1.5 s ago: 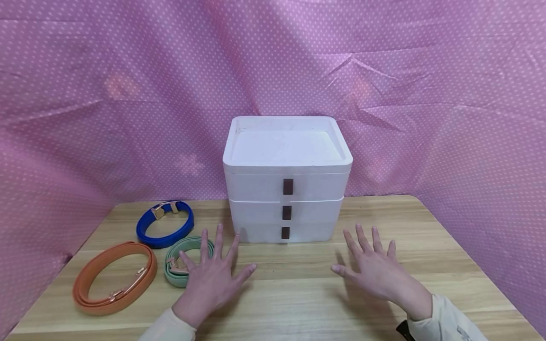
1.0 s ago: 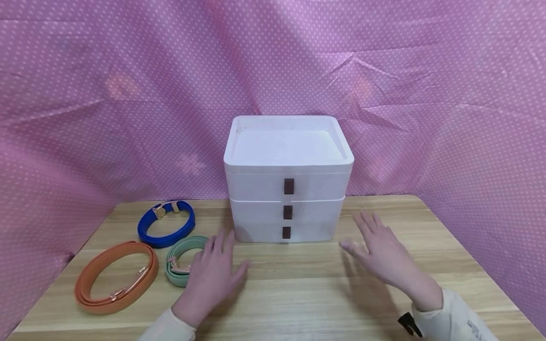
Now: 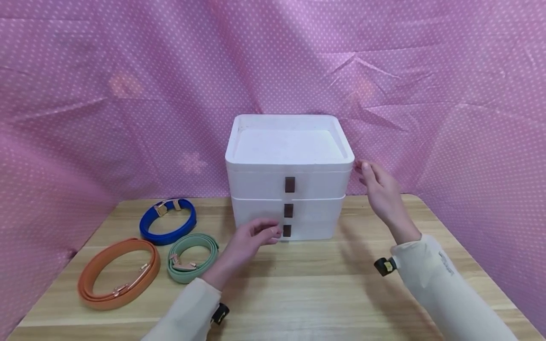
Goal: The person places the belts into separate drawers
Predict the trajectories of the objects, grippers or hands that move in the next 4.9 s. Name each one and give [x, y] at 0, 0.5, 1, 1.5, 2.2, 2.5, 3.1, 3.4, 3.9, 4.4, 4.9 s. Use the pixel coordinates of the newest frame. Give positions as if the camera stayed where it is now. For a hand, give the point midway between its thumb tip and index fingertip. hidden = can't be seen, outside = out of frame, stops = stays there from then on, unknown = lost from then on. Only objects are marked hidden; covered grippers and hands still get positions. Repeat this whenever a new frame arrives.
left hand: [274, 225] [283, 212] [288, 202] [289, 196] [289, 193] [288, 194] [288, 191] [291, 186] [292, 186] [292, 190] [293, 192]
right hand: [356, 162] [352, 150] [345, 138] [341, 130] [337, 125] stops

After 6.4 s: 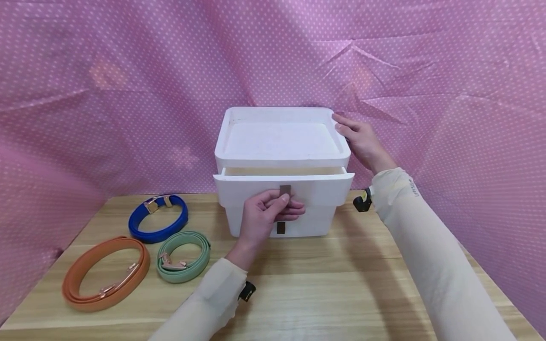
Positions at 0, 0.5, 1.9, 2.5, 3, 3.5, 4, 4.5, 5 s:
left hand: [288, 196] [289, 197] [289, 204] [289, 208] [289, 211] stops

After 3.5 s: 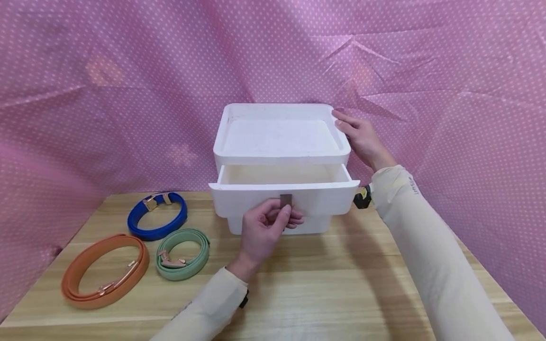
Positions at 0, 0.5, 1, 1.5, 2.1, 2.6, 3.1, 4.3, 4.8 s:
left hand: [289, 210] [288, 210] [287, 210] [288, 211] [286, 213] [286, 216] [288, 216] [288, 221] [288, 223]

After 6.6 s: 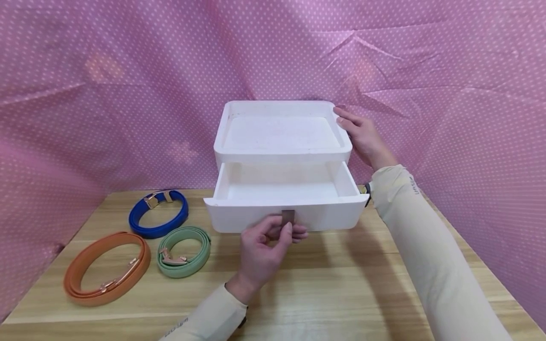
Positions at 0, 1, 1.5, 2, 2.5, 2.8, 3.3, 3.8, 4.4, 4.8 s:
white plastic drawer with brown pull tab: [288, 205] [287, 206] [287, 207] [287, 208] [287, 210] [287, 211] [289, 214] stops
left hand: [290, 224] [290, 227] [289, 229] [290, 231] [289, 233] [290, 235] [292, 240] unknown

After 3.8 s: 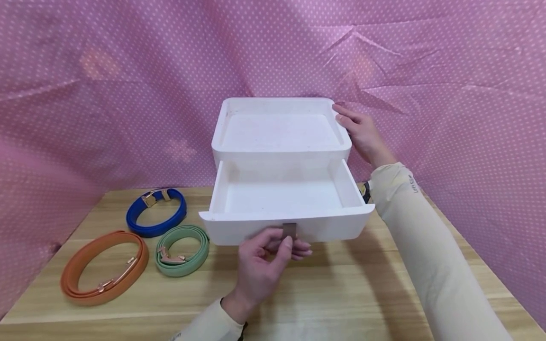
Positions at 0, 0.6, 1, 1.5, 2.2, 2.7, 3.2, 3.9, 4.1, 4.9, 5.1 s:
coiled green belt: [182, 250] [182, 250] [182, 250] [182, 250] [184, 249] [183, 248] [182, 244] [171, 225] [165, 218] [172, 186] [173, 182]

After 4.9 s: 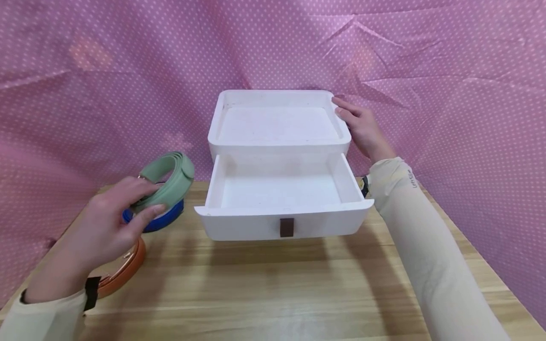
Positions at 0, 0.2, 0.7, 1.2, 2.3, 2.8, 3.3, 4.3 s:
coiled green belt: [164, 182] [165, 177] [174, 167] [197, 167] [253, 165] [259, 171] [267, 176] [275, 175]
left hand: [163, 198] [164, 193] [169, 186] [197, 189] [252, 190] [261, 191] [270, 192] [274, 188]

